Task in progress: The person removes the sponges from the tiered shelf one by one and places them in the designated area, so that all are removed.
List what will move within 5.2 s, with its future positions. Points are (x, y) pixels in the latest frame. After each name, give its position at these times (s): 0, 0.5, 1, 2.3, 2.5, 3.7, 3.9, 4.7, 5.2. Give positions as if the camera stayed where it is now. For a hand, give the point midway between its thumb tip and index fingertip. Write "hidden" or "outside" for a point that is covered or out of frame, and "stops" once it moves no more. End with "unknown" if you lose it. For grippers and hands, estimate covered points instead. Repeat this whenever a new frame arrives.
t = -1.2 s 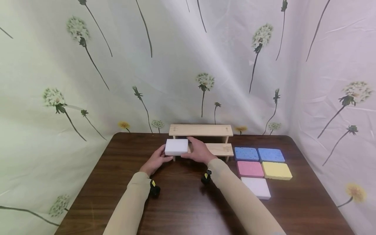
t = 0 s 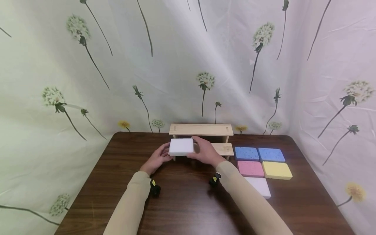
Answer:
white rectangular sponge: (182, 147) (187, 147) (192, 148) (209, 152) (211, 153) (229, 157) (233, 157) (248, 160) (255, 165)
right hand: (182, 146) (187, 146) (192, 148) (209, 151) (212, 152) (228, 157) (233, 157) (248, 160) (254, 164)

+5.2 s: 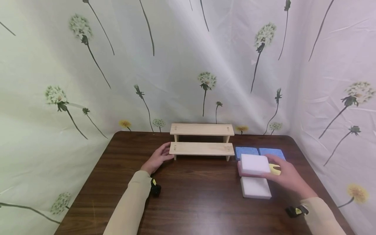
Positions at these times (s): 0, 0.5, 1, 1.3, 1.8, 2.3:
white rectangular sponge: (256, 164) (264, 169) (271, 172) (276, 175) (285, 183) (286, 188)
right hand: (255, 163) (264, 169) (270, 173) (275, 176) (285, 183) (286, 189)

